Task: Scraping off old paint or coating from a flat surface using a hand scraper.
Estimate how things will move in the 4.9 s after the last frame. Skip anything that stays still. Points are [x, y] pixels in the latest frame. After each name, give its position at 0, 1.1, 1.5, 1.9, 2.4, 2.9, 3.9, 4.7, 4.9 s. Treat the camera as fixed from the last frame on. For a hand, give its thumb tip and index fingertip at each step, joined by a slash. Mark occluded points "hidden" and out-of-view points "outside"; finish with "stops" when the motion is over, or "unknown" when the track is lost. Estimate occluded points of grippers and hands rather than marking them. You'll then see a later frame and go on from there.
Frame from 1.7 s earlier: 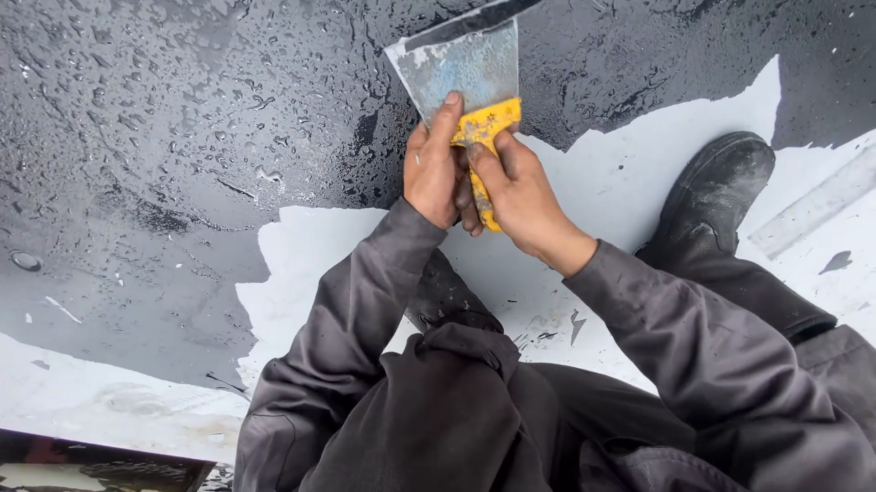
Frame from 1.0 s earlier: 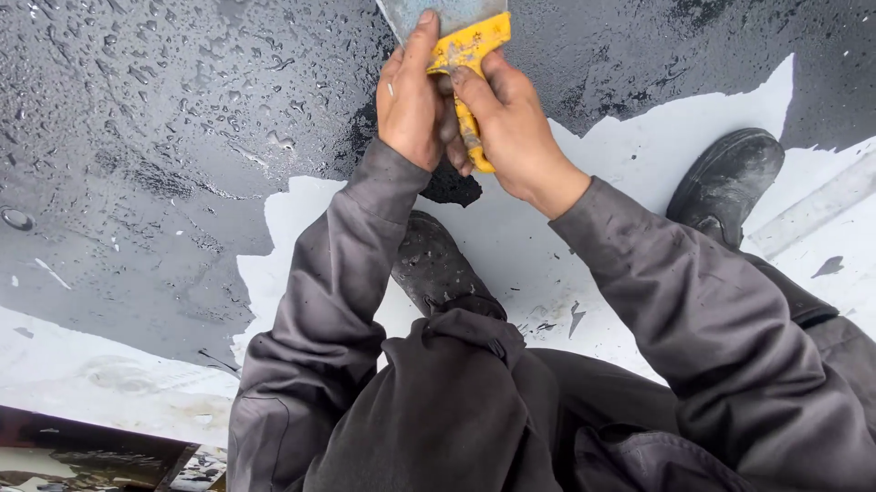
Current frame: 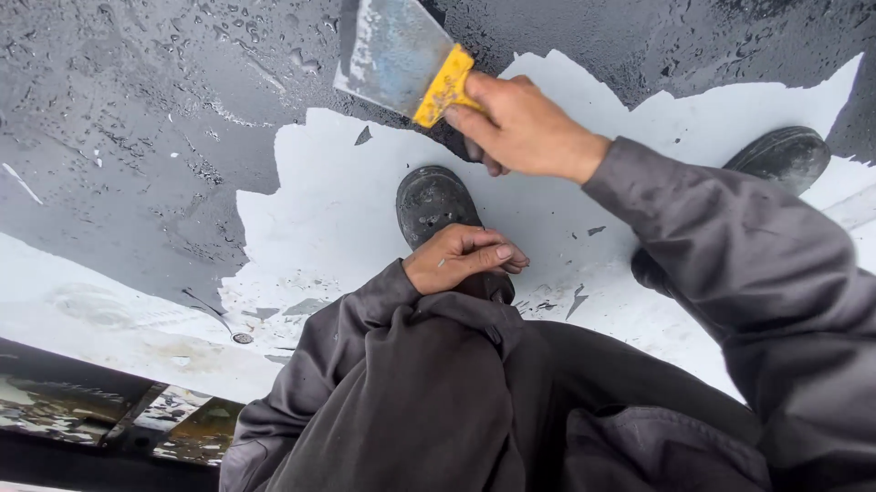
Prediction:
metal scraper with yellow handle: [423, 75] [533, 102] [521, 102] [511, 106] [503, 99] [498, 131] [413, 70] [508, 165] [497, 156]
left hand: [504, 256]/[520, 264] [498, 255]/[506, 264] [498, 259]/[507, 269] [497, 261]/[504, 270] [496, 264]/[501, 275] [481, 220]/[498, 211] [363, 69]/[393, 82] [470, 136]/[493, 135] [457, 122]/[481, 120]
right hand: [446, 118]/[461, 125] [539, 141]/[560, 156] [528, 142]/[549, 156] [523, 142]/[550, 150] [511, 134]/[537, 148] [511, 161]/[511, 178] [406, 104]/[404, 118] [498, 167]/[518, 154] [484, 151]/[502, 131]

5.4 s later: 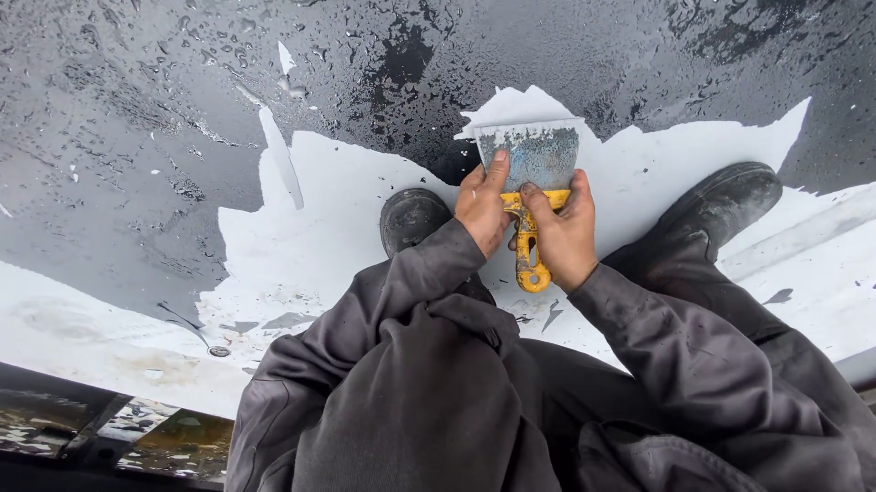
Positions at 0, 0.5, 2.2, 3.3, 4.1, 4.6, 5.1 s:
metal scraper with yellow handle: [531, 186] [490, 82] hidden [516, 77] [426, 204] [431, 199] [403, 160]
left hand: [500, 154]/[520, 159] [447, 45]/[474, 55] unknown
right hand: [528, 189]/[542, 175] [487, 80]/[513, 62] unknown

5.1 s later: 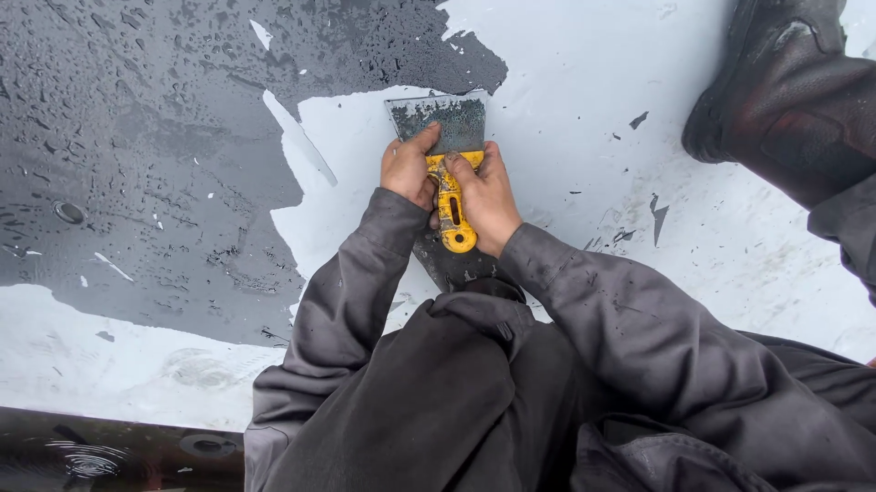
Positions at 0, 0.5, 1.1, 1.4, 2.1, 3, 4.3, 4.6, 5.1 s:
metal scraper with yellow handle: [446, 150] [444, 157] [439, 133] [442, 157] [453, 151] [466, 143] [453, 179] [449, 86] [430, 197]
left hand: [428, 124]/[434, 129] [421, 117]/[433, 119] [416, 112]/[428, 111] [416, 136]/[427, 132] [429, 127]/[441, 124] [442, 108]/[454, 104] [437, 159]/[450, 160] [428, 71]/[437, 75] [414, 192]/[427, 183]
right hand: [452, 158]/[461, 152] [448, 163]/[462, 149] [455, 146]/[460, 134] [452, 163]/[455, 151] [466, 144]/[467, 127] [475, 123]/[472, 111] [463, 171]/[458, 168] [462, 83]/[458, 75] [434, 195]/[443, 186]

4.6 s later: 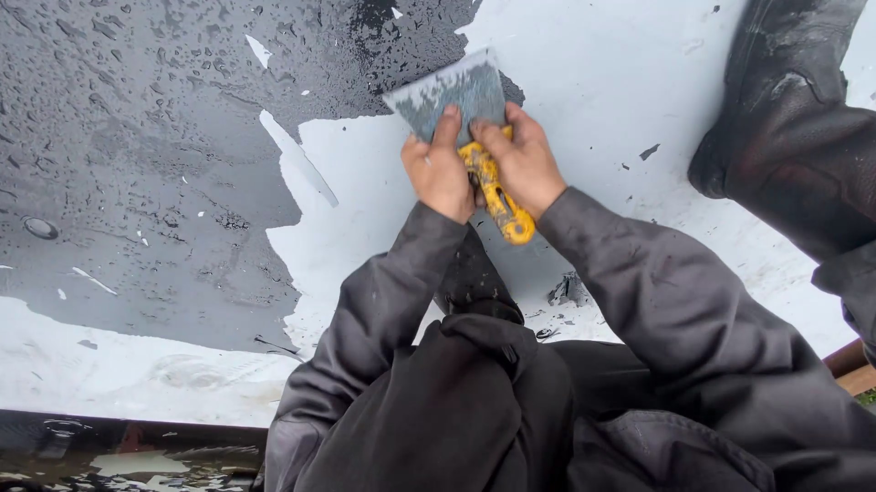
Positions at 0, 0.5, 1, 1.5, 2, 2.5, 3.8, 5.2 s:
metal scraper with yellow handle: [468, 126] [444, 233] [351, 286] [145, 177] [223, 143] [421, 34] [653, 18] outside
left hand: [448, 110]/[456, 114] [428, 227]/[441, 218] [334, 284]/[358, 289] [140, 196]/[166, 206] [336, 241]/[377, 240] [241, 291]/[277, 281] outside unknown
right hand: [482, 124]/[477, 115] [450, 232]/[458, 223] [369, 312]/[370, 306] [150, 207]/[167, 215] [251, 194]/[265, 168] [515, 59]/[489, 16] [706, 79]/outside [696, 56]/outside

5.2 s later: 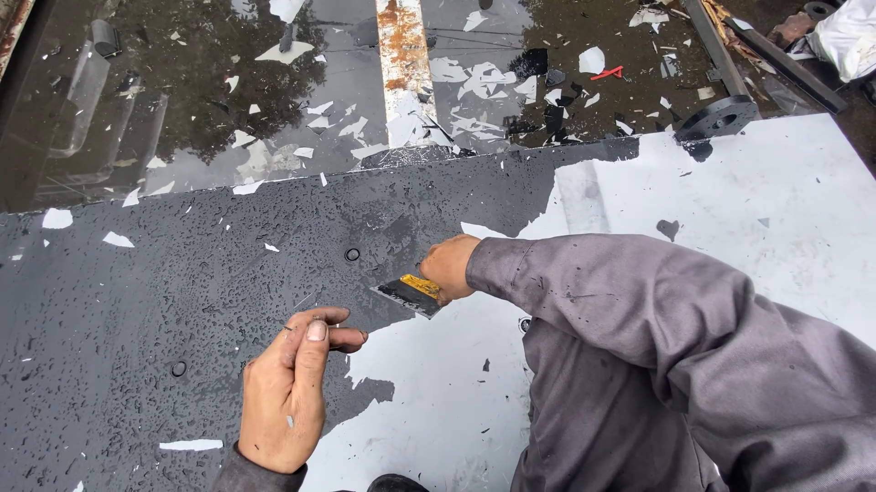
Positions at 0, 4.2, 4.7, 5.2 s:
metal scraper with yellow handle: [416, 290] [445, 369] [474, 365] [465, 368]
left hand: [317, 329]/[344, 326] [366, 354]/[426, 396] unknown
right hand: [443, 304]/[436, 275] [504, 426]/[489, 408] [496, 377]/[497, 385] [487, 381]/[486, 385]

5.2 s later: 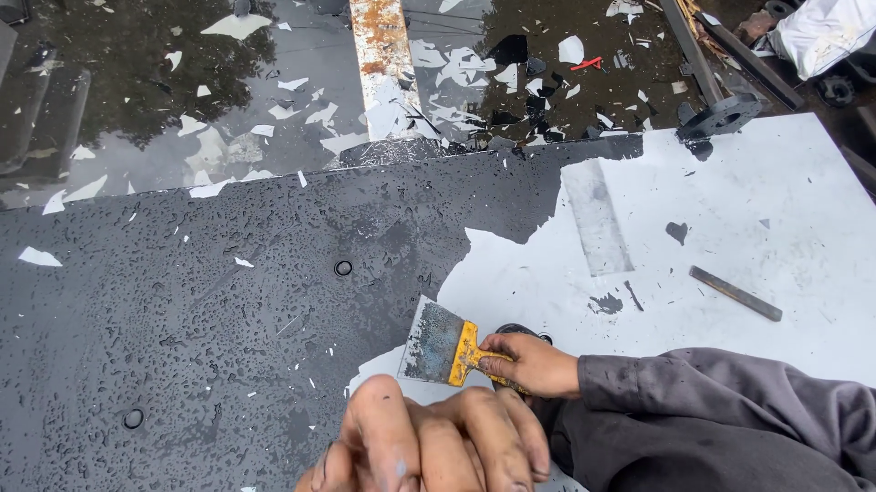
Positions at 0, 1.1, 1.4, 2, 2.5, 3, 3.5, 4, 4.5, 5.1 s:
metal scraper with yellow handle: [453, 350] [420, 360] [319, 315] [437, 373] [418, 335] [401, 341] [426, 398] [381, 365] [425, 381] [429, 347]
right hand: [480, 364]/[476, 366] [435, 376]/[431, 380] [342, 324]/[338, 329] [449, 388]/[450, 398] [431, 357]/[430, 361] [410, 361]/[413, 368] [434, 424]/[435, 427] [382, 383]/[382, 386] [439, 398]/[442, 407] [434, 367]/[435, 373]

